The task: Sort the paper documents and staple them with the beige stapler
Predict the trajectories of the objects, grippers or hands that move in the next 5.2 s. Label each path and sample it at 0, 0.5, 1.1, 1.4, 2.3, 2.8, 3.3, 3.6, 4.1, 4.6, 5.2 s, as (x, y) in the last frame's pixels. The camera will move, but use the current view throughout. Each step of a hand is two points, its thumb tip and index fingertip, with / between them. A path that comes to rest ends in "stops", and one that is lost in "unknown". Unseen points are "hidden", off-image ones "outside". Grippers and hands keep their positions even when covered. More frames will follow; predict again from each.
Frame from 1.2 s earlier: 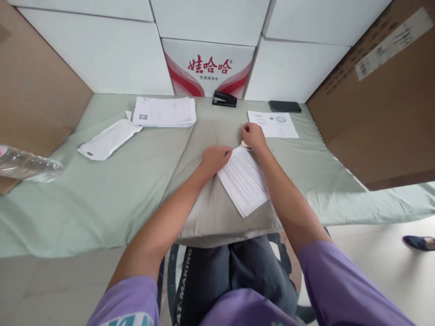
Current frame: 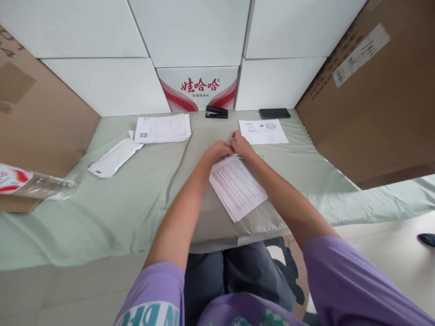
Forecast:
left hand: (233, 154)/(234, 155) (235, 154)/(235, 153) (236, 164)/(232, 156) (237, 164)/(231, 156) (238, 165)/(232, 157) (237, 165)/(231, 157) (236, 161)/(231, 159) (233, 160)/(230, 160) stops
right hand: (232, 140)/(232, 138) (230, 134)/(231, 138) (240, 128)/(238, 135) (242, 127)/(240, 135) (238, 130)/(237, 139) (239, 129)/(238, 139) (243, 128)/(241, 137) (258, 144)/(253, 153) (250, 161)/(244, 150) (245, 146)/(243, 150) (244, 145)/(242, 150)

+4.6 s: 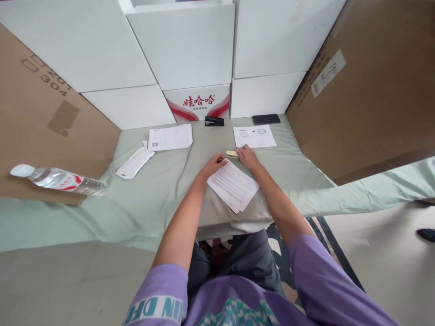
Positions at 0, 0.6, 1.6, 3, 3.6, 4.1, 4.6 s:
printed text sheets: (233, 186) (233, 186) (234, 171) hidden (258, 135) stops
left hand: (227, 162)/(224, 163) (226, 162)/(225, 161) (212, 154)/(214, 157) (193, 149)/(202, 149) stops
right hand: (237, 151)/(236, 154) (236, 150)/(236, 154) (267, 164)/(266, 167) unknown

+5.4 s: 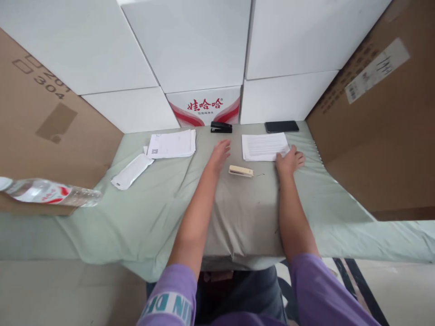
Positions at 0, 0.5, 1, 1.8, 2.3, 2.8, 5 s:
printed text sheets: (265, 147) (269, 144) (270, 144) (247, 144) (249, 146) (244, 144) (163, 145)
right hand: (279, 156)/(293, 147) (279, 155)/(291, 148) (279, 155)/(290, 149) (263, 150)/(262, 148) (263, 148)/(262, 146) (259, 150)/(257, 149) (204, 154)/(205, 154)

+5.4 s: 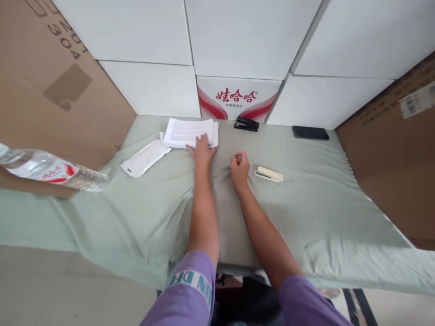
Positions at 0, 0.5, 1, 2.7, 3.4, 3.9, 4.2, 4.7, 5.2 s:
printed text sheets: (190, 132) (194, 132) (193, 131) (207, 149) (215, 149) (250, 130) (249, 131) stops
stamped paper document: hidden hidden hidden (199, 128) (196, 132) (194, 134) (195, 135) (191, 134) (195, 138)
left hand: (216, 145)/(209, 132) (207, 139)/(209, 140) (202, 138)/(206, 145) (225, 164)/(220, 166) (193, 146)/(192, 143) (208, 155)/(206, 141) (208, 153)/(208, 144) (194, 142)/(189, 152) (190, 141)/(189, 151)
right hand: (234, 157)/(235, 158) (235, 155)/(236, 155) (235, 155)/(235, 154) (225, 155)/(224, 150) (236, 152)/(234, 147) (254, 144)/(254, 138) stops

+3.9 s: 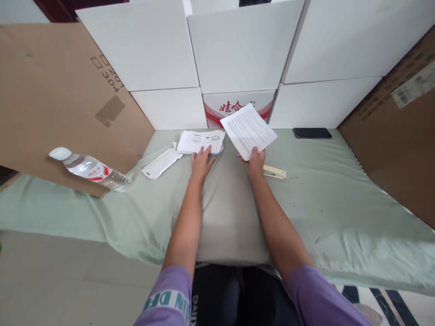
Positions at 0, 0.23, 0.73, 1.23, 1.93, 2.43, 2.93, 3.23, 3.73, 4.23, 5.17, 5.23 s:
printed text sheets: (248, 130) (247, 132) (245, 134) (246, 134) (243, 136) (236, 140) (229, 144) (224, 146) (223, 149) (237, 165) (237, 165) (236, 160)
stamped paper document: (202, 141) (202, 142) (199, 141) (202, 144) (206, 152) (197, 149) (206, 160) (204, 158) (215, 166) hidden hidden hidden
left hand: (214, 159)/(212, 147) (214, 157)/(214, 149) (202, 148)/(198, 156) (199, 146)/(198, 155) (189, 157)/(186, 153) (179, 153)/(176, 148) (198, 159)/(195, 155) (196, 156)/(192, 150) (209, 166)/(207, 155) (220, 170)/(219, 160) (222, 165)/(221, 162) (220, 164)/(220, 161)

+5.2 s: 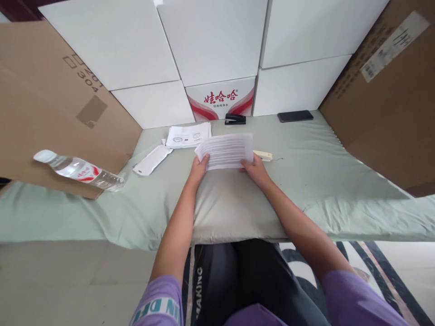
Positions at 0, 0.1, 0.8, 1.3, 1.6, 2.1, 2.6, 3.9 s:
left hand: (210, 153)/(210, 151) (208, 152)/(209, 150) (206, 160)/(208, 152) (208, 159)/(211, 152) (204, 157)/(207, 152) (208, 161)/(208, 156) (209, 161)/(210, 156) (215, 162)/(216, 159)
right hand: (241, 159)/(239, 153) (241, 158)/(240, 153) (274, 144)/(273, 144) (272, 144)/(273, 144) (273, 145)/(273, 144) (273, 144)/(273, 143) (272, 143)/(273, 143) (263, 133)/(261, 135)

